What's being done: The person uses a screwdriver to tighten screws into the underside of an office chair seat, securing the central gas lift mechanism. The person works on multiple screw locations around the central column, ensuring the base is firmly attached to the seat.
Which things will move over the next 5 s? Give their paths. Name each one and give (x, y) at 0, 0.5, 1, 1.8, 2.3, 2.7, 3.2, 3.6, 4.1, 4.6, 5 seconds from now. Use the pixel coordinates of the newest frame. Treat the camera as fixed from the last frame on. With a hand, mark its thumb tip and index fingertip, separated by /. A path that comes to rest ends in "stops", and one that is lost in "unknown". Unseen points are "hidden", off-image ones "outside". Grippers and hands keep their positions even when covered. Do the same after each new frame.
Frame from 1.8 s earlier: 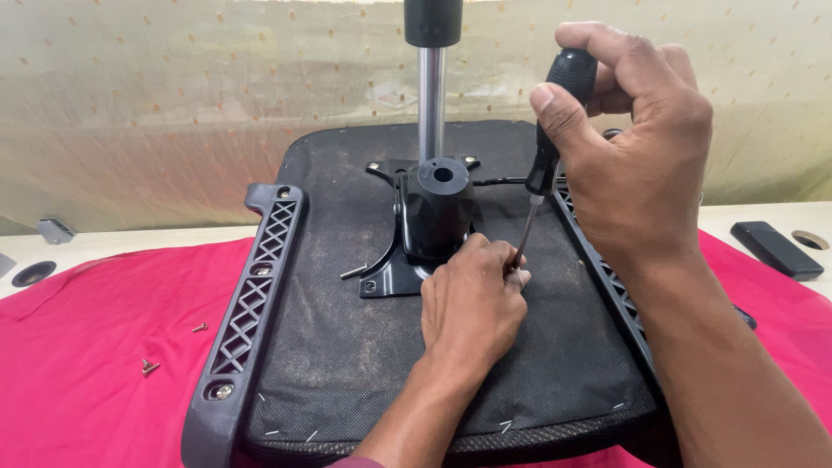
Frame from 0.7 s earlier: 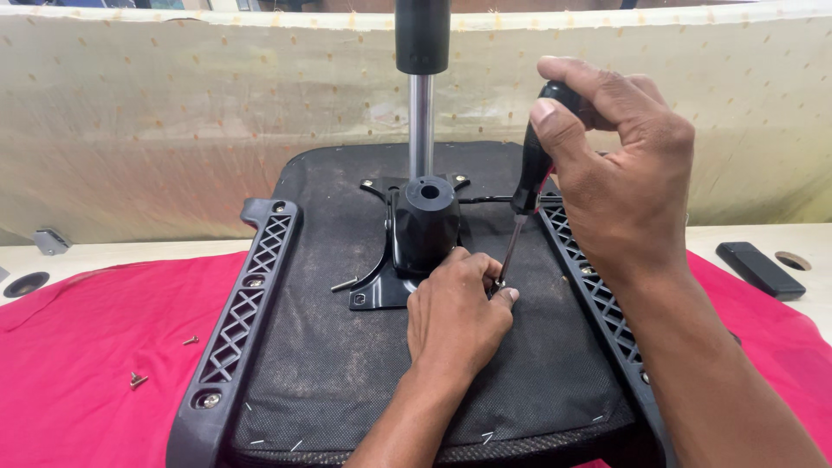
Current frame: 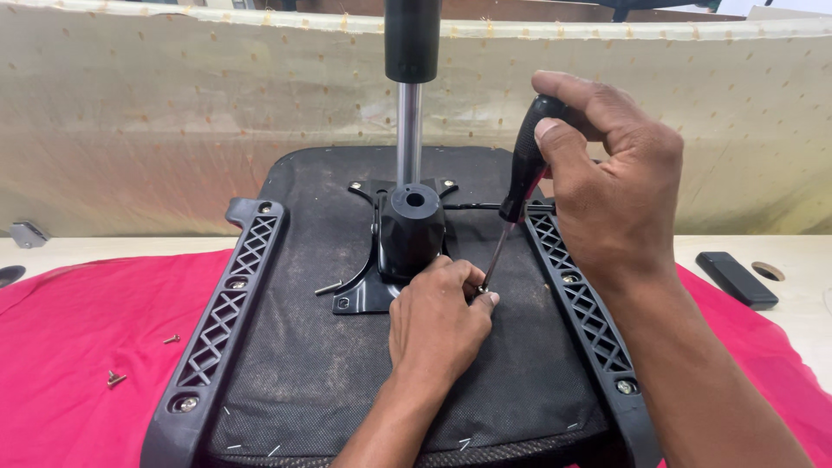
large black-handled screwdriver: (519, 192) (503, 182) (486, 182) (514, 184) (498, 192) (501, 196) (519, 195) (504, 193) stops
long silver bolt: (481, 291) (474, 283) (459, 282) (481, 284) (476, 291) (471, 293) (478, 291) (480, 294) (477, 287) stops
right hand: (539, 122)/(538, 75) (516, 113)/(522, 78) (485, 114)/(509, 81) (522, 107)/(522, 72) (490, 112)/(505, 81) (513, 115)/(515, 91) (528, 123)/(541, 86) (510, 112)/(518, 83) (501, 115)/(512, 92) (491, 115)/(505, 88) (491, 123)/(500, 98)

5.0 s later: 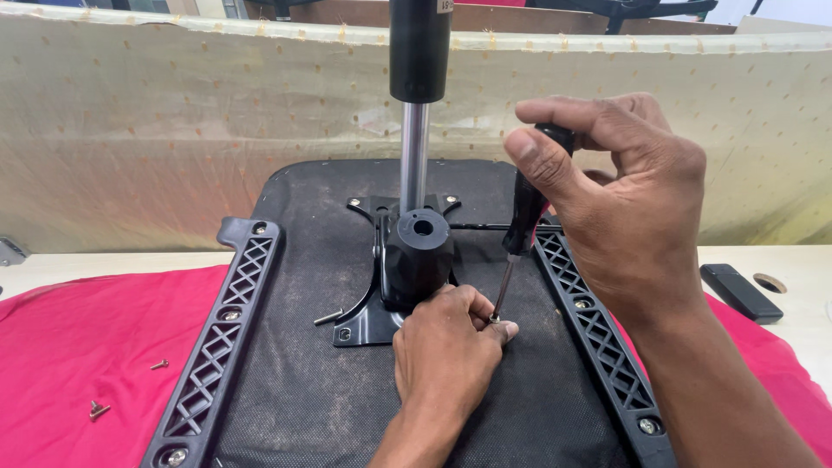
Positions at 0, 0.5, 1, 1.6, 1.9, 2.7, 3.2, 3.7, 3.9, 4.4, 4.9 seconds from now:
large black-handled screwdriver: (524, 222) (535, 221) (537, 223) (546, 219) (539, 220) (535, 222) (527, 224) (539, 225) (537, 229) (542, 215) (551, 213)
right hand: (514, 148)/(524, 121) (531, 157)/(550, 109) (545, 156)/(554, 112) (576, 152)/(566, 101) (561, 156)/(560, 101) (527, 160)/(545, 108) (527, 168)/(542, 108) (559, 161)/(567, 105) (526, 173)/(551, 119) (532, 176)/(565, 95) (535, 197)/(584, 134)

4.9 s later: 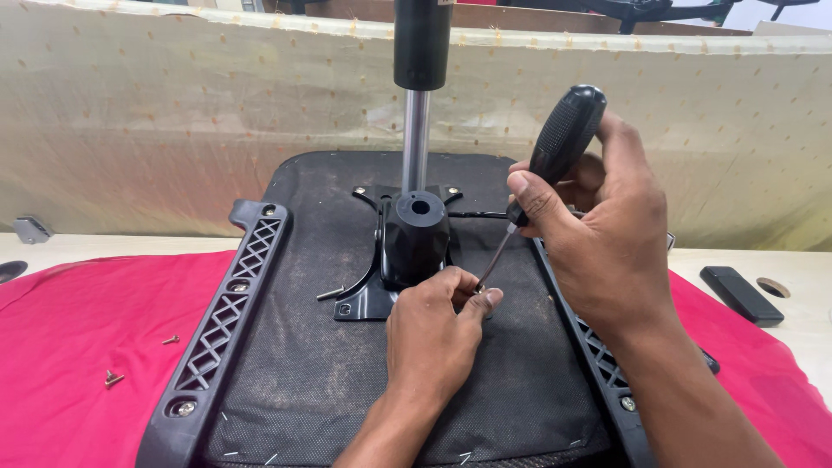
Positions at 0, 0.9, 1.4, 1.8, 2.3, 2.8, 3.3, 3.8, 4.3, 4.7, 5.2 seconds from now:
large black-handled screwdriver: (532, 192) (523, 249) (499, 269) (491, 283) (488, 288) (486, 300) (488, 323) (329, 234) (335, 108) (358, 137) (360, 137)
long silver bolt: (478, 291) (403, 318) (359, 294) (328, 277) (326, 271) (328, 273) (331, 282) (334, 290) (337, 298) stops
left hand: (496, 293)/(481, 299) (415, 318)/(409, 310) (338, 274)/(317, 254) (347, 276)/(325, 263) (343, 272)/(326, 266) (350, 270)/(326, 269) (344, 256)/(315, 260) (307, 245)/(302, 251) (328, 204)/(325, 179) (363, 200)/(366, 191) (362, 195)/(361, 197)
right hand: (517, 176)/(563, 121) (504, 242)/(517, 230) (486, 253)/(506, 227) (473, 264)/(494, 234) (472, 270)/(492, 241) (470, 278)/(487, 252) (474, 314)/(484, 250) (296, 233)/(330, 159) (311, 114)/(322, 109) (340, 135)/(347, 131) (341, 136)/(348, 135)

